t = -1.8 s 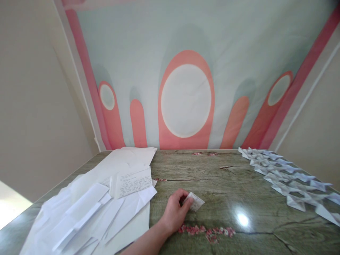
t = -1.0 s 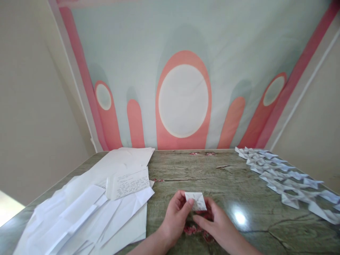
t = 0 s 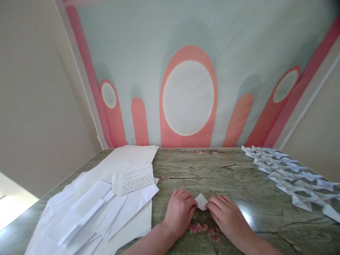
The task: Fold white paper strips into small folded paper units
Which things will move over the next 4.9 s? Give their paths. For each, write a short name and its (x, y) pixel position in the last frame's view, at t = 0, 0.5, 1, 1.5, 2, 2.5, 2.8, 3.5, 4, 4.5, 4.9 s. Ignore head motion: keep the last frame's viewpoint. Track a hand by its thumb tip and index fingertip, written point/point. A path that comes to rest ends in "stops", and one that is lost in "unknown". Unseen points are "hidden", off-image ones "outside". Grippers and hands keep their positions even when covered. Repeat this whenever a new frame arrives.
small folded white paper with handwriting: (201, 202) (201, 199) (201, 198) (201, 198) (202, 197) (203, 197) (203, 197) (202, 197) (202, 197) (201, 195) (201, 195)
left hand: (196, 206)/(199, 208) (195, 202)/(196, 204) (195, 200)/(192, 201) (194, 200)/(191, 201) (204, 216)/(206, 202) (207, 219)/(206, 202) (205, 216)/(205, 201) (203, 215)/(206, 202) (205, 215)/(207, 203) (205, 214)/(205, 200) (205, 214)/(205, 200)
right hand: (211, 207)/(208, 212) (210, 202)/(208, 207) (207, 199)/(211, 205) (208, 199)/(210, 200) (208, 198)/(209, 200) (209, 200)/(210, 201) (208, 200)/(210, 201) (208, 198)/(210, 201) (208, 198)/(210, 201) (214, 201)/(205, 196) (213, 207)/(202, 199)

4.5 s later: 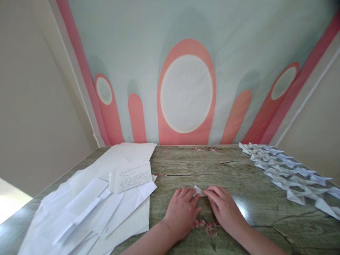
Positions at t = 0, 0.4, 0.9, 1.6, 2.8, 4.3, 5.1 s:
left hand: (202, 210)/(202, 196) (202, 210)/(202, 196) (202, 209)/(202, 196) (202, 209)/(202, 195) (196, 208)/(191, 195) (193, 202)/(198, 194) (194, 201)/(196, 196)
right hand: (211, 197)/(202, 193) (210, 203)/(199, 196) (214, 202)/(203, 198) (210, 202)/(199, 195) (210, 200)/(199, 195) (205, 199)/(198, 195) (204, 203)/(195, 197)

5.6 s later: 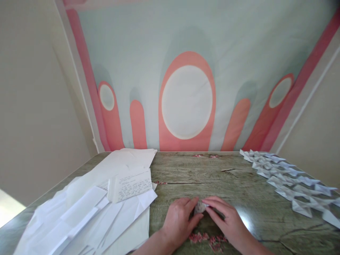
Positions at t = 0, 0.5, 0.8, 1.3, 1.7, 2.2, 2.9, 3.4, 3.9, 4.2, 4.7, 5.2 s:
left hand: (201, 216)/(200, 201) (201, 217)/(202, 204) (200, 216)/(203, 203) (199, 214)/(204, 206) (196, 210)/(203, 201) (196, 212)/(202, 209) (200, 217)/(203, 214) (200, 222)/(204, 216) (199, 224)/(204, 213) (199, 217)/(203, 215) (198, 212)/(198, 214) (200, 213)/(197, 215)
right hand: (209, 209)/(201, 203) (206, 213)/(200, 201) (204, 211)/(199, 202) (206, 210)/(199, 201) (209, 208)/(199, 200) (211, 211)/(197, 204) (212, 215)/(198, 212) (215, 217)/(200, 215) (215, 214)/(201, 212) (213, 215)/(200, 211) (207, 216)/(199, 211) (206, 214)/(199, 211)

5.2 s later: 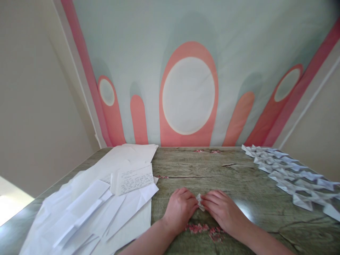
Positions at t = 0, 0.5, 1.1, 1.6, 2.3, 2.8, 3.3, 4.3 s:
left hand: (200, 206)/(197, 208) (198, 204)/(203, 207) (194, 198)/(196, 195) (194, 196)/(196, 197) (194, 201)/(193, 200) (195, 203)/(193, 201) (194, 205)/(193, 202) (208, 217)/(205, 199)
right hand: (205, 207)/(199, 204) (206, 207)/(199, 204) (204, 196)/(207, 203) (204, 197)/(208, 202) stops

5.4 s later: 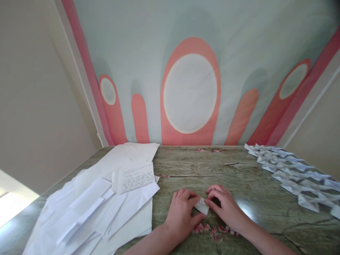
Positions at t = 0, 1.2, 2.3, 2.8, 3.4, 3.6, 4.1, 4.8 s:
left hand: (205, 218)/(204, 202) (203, 215)/(203, 202) (199, 208)/(197, 208) (200, 207)/(196, 206) (198, 207)/(196, 203) (200, 207)/(202, 202) (203, 214)/(203, 206) (205, 219)/(202, 201)
right hand: (206, 200)/(210, 203) (213, 211)/(200, 201) (209, 206)/(211, 210) (208, 202)/(212, 208) (208, 202)/(210, 206) (207, 202)/(210, 206) (207, 202)/(210, 206) (209, 204)/(205, 201)

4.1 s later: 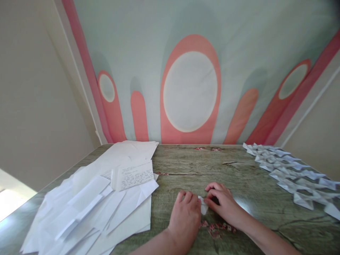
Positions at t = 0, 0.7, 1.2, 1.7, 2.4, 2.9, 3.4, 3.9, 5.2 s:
small folded white paper with handwriting: (203, 206) (202, 203) (201, 197) stops
left hand: (201, 211)/(201, 203) (203, 216)/(200, 198) (202, 210)/(199, 195) (203, 210)/(199, 196) (201, 210)/(199, 196) (202, 209)/(199, 196) (200, 207)/(199, 193) (200, 207)/(199, 193) (198, 211)/(196, 198)
right hand: (205, 199)/(208, 203) (207, 201)/(203, 199) (209, 202)/(198, 193) (211, 202)/(200, 194) (214, 201)/(205, 196) (211, 199)/(205, 199) (208, 200)/(198, 193) (207, 200)/(197, 192) (206, 202)/(197, 195)

